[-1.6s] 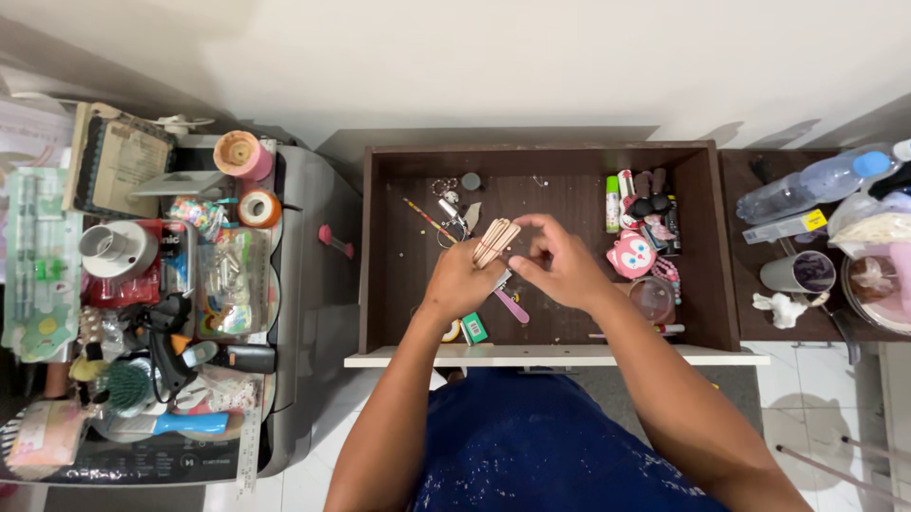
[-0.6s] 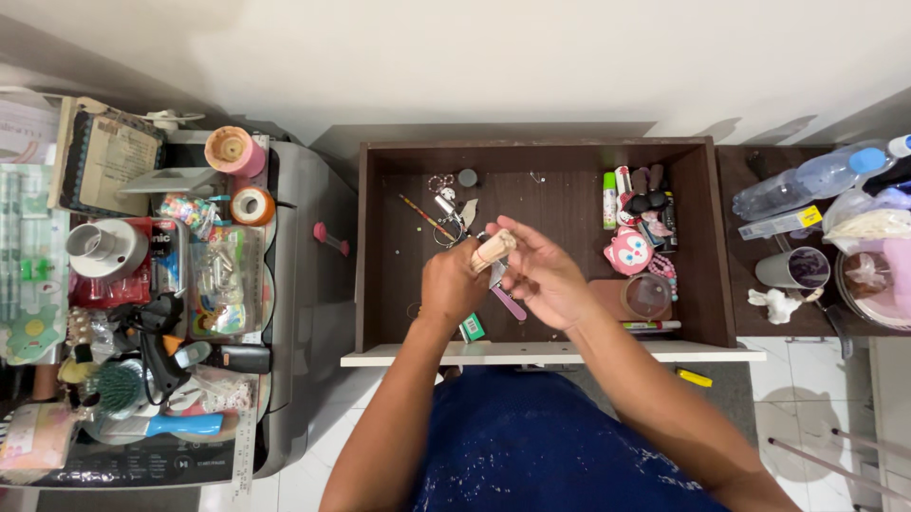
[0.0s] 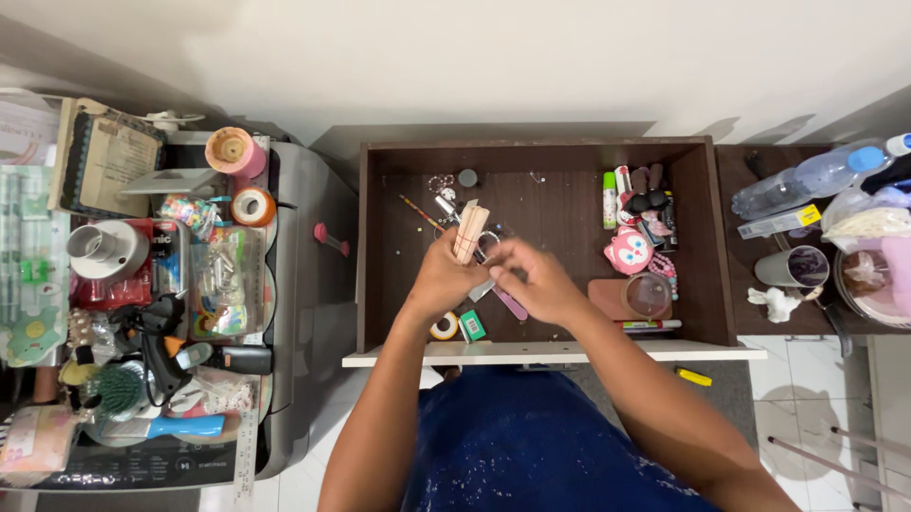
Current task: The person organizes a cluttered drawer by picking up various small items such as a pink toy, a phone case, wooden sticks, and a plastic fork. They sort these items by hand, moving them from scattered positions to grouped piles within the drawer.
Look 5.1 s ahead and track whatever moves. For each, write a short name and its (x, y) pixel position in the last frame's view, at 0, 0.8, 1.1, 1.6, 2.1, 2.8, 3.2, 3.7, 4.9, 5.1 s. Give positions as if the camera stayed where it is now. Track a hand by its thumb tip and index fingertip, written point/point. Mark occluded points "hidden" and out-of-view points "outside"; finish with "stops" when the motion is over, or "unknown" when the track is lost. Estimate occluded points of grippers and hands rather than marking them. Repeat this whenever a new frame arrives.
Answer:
bundle of wooden sticks: (468, 235) (455, 237) (477, 240) (497, 254) (488, 251) (510, 245) (521, 238) (608, 248) (710, 278) (704, 273)
left hand: (492, 265)/(483, 242) (459, 244)/(470, 245) (489, 250)/(491, 239) (497, 270)/(488, 254) (482, 273)/(505, 247) (508, 281)/(515, 252) (512, 274)/(510, 224) (590, 291)/(593, 239) (674, 296)/(682, 281) (674, 300)/(686, 280)
right hand: (494, 273)/(492, 260) (526, 253)/(510, 225) (513, 238)/(502, 216) (498, 250)/(490, 236) (524, 232)/(514, 209) (503, 258)/(497, 239) (509, 260)/(510, 238) (592, 268)/(595, 251) (686, 317)/(684, 294) (682, 317)/(676, 296)

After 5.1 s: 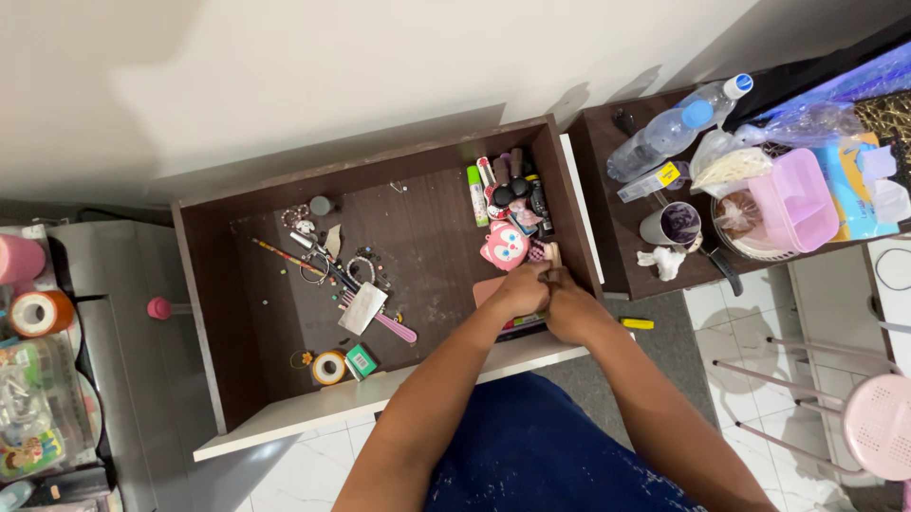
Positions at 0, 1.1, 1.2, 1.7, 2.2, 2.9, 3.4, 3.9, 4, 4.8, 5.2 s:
pink plastic fork: (384, 320) (384, 320) (384, 320) (384, 320) (357, 315) (366, 305) (358, 288) (357, 276) (358, 277) (466, 265) (537, 243)
flat white packet: (363, 309) (360, 307) (365, 303) (302, 301) (300, 311) stops
white bead bracelet: (360, 272) (360, 272) (360, 272) (369, 273) hidden hidden (380, 309) (403, 302) (412, 300) (450, 289) (478, 280)
left hand: (543, 288)/(553, 264) (329, 324)/(331, 303) (340, 327)/(326, 303) (276, 318)/(264, 301) (269, 325)/(252, 309) (345, 289)/(351, 281) (336, 275)/(339, 264) (342, 297)/(349, 274) (352, 286)/(359, 273) (425, 294)/(436, 292) (459, 282)/(469, 282)
right hand: (548, 308)/(544, 285) (346, 278)/(352, 268) (348, 274)/(358, 259) (353, 271)/(348, 270) (362, 333)/(370, 316) (357, 326)/(353, 321) (355, 310)/(357, 305) (350, 298)/(348, 285) (352, 302)/(350, 281) (454, 280)/(449, 275) (528, 260)/(521, 255)

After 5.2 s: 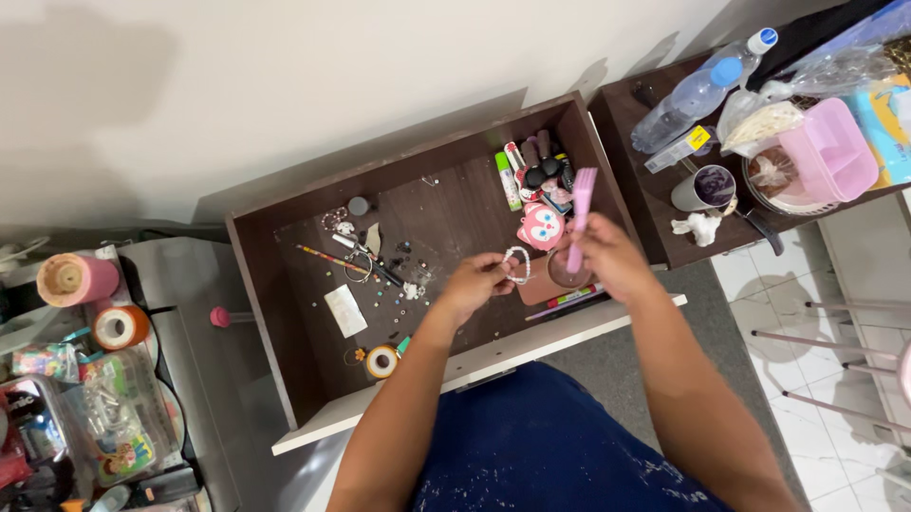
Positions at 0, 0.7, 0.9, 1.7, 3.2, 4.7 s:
pink plastic fork: (579, 219) (624, 232) (603, 230) hidden (562, 255) (562, 255)
flat white packet: (346, 310) (346, 310) (346, 310) (346, 310) (341, 301) (358, 287)
white bead bracelet: (517, 265) (563, 272) stops
black pen: (387, 273) (387, 273) (387, 273) (387, 273) (362, 279) (342, 293)
left hand: (506, 264)/(515, 264) (551, 264)/(558, 251) (549, 262)/(555, 252) (439, 268)/(441, 257) (324, 312)/(329, 303) (353, 299)/(359, 296)
right hand: (575, 234)/(567, 231) (629, 249)/(630, 237) (614, 249)/(610, 239) (531, 245)/(534, 236) (375, 296)/(379, 282) (360, 315)/(359, 293)

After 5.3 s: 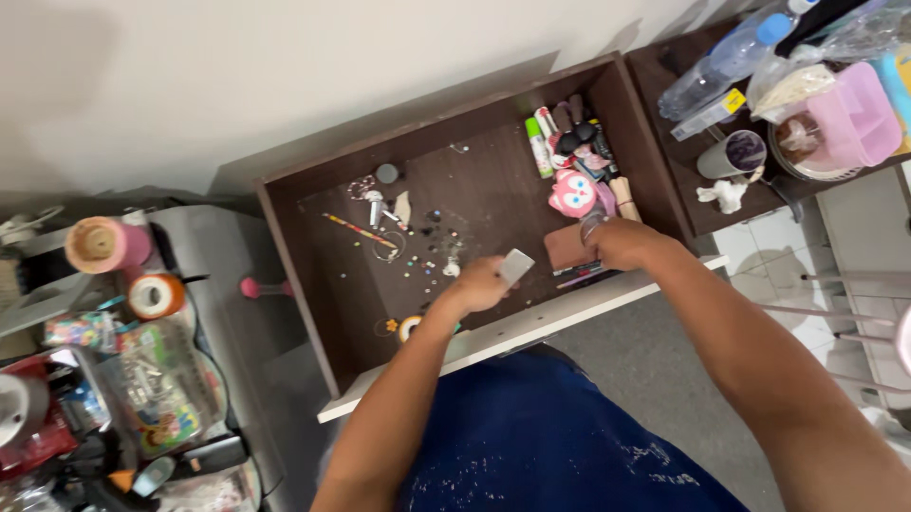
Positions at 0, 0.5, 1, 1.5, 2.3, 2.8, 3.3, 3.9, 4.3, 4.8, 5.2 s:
flat white packet: (512, 267) (578, 263) (438, 240) hidden hidden hidden (354, 263) (386, 256) (495, 232) (585, 216) (589, 215)
black pen: (581, 277) (605, 268) stops
yellow tape roll: (410, 329) (410, 329) (410, 329) (410, 327) (378, 294) (378, 294) (380, 269) (426, 256) (524, 246) (604, 234) (608, 233)
small green box: (444, 319) (444, 319) (444, 319) (445, 325) (430, 262) stops
small silver metal piece: hidden hidden hidden hidden hidden hidden (433, 259) (450, 243) (549, 222) (686, 193) (676, 196)
left hand: (508, 284)/(512, 278) (564, 276)/(573, 269) (442, 251)/(447, 249) (413, 336)/(393, 312) (396, 316)/(364, 279) (389, 313)/(360, 283) (392, 284)/(359, 257) (413, 264)/(409, 251) (514, 251)/(509, 250) (596, 235)/(579, 229) (605, 234)/(583, 227)
right hand: (607, 260)/(593, 259) (626, 255)/(612, 255) (528, 247)/(520, 236) (458, 324)/(420, 321) (439, 304)/(419, 297) (444, 326)/(432, 326) (423, 255)/(412, 252) (440, 259)/(432, 242) (580, 206)/(570, 187) (677, 203)/(675, 171) (672, 204)/(665, 184)

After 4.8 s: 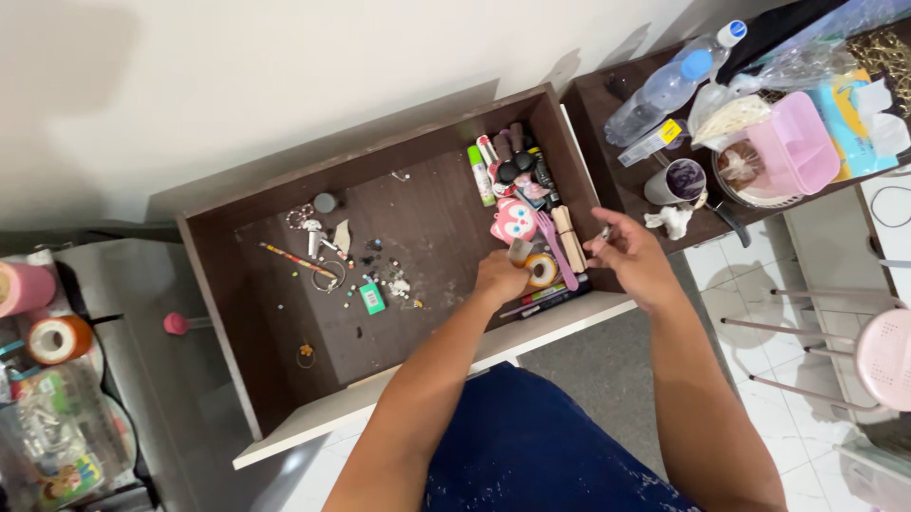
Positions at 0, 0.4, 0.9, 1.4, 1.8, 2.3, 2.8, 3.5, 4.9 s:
flat white packet: (518, 252) (518, 252) (478, 256) (424, 275) (456, 216) (466, 168) (456, 176) (457, 165) (457, 165)
small green box: (372, 297) (372, 297) (372, 297) (372, 297) (372, 297) (372, 297) (372, 297) (372, 297) (297, 308)
colorful patterned pencil: (299, 260) (299, 260) (299, 260) (299, 260) (299, 260) (299, 260) (299, 260) (299, 260) (253, 287)
small dark round jar: (325, 203) (325, 203) (325, 203) (325, 203) (325, 203) (325, 203) (325, 203) (325, 203) (275, 282)
small silver metal piece: (604, 235) (595, 237) (520, 240) hidden hidden hidden hidden hidden hidden
pile of small trinkets and beads: (322, 239) (322, 239) (322, 239) (322, 239) (322, 239) (322, 239) (322, 239) (322, 239) (297, 280)
left hand: (530, 271)/(516, 264) (538, 270)/(519, 262) (468, 256)/(486, 242) (413, 279)/(421, 267) (409, 276)/(408, 265) (399, 290)/(396, 280) (400, 289)/(401, 285) (396, 302)/(396, 260) (281, 324)/(265, 309)
right hand: (595, 245)/(594, 213) (591, 245)/(585, 225) (519, 252)/(512, 236) (420, 286)/(424, 275) (456, 232)/(464, 215) (468, 198)/(462, 178) (462, 191)/(451, 171) (364, 195)/(369, 168) (289, 270)/(265, 243)

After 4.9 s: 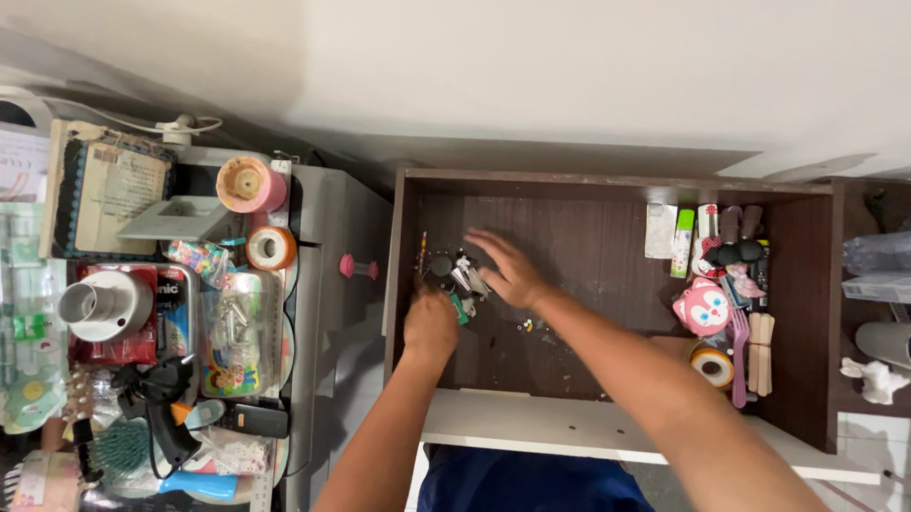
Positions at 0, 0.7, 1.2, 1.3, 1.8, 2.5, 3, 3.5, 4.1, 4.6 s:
small green box: (458, 307) (449, 318) (443, 306) (438, 307) (442, 301) hidden hidden hidden (626, 380) (661, 398)
colorful patterned pencil: (421, 263) (432, 249) (413, 257) (410, 260) (415, 257) (516, 319) (550, 336) (704, 335) hidden hidden
small dark round jar: (440, 266) (459, 227) stops
pile of small trinkets and beads: (465, 277) (455, 291) (438, 277) (433, 279) (438, 272) (453, 276) stops
orange flower hair tie: (438, 341) (438, 341) (435, 337) (421, 328) hidden hidden hidden hidden (443, 344) (443, 344)
left hand: (439, 315)/(430, 293) (428, 271)/(437, 257) (411, 279)/(420, 268) (406, 277)/(414, 265) (414, 280)/(422, 270) (456, 317)/(449, 290) (467, 313)/(457, 291) (455, 306)/(458, 299) (625, 376)/(642, 344) (656, 388)/(679, 372)
right hand: (480, 275)/(469, 238) (481, 315)/(479, 264) (445, 346)/(453, 276) (430, 340)/(439, 266) (440, 305)/(446, 257) (515, 311)/(510, 300) (553, 328)/(545, 319) (707, 335)/(701, 321) (722, 433)/(714, 426) (728, 422)/(723, 413)

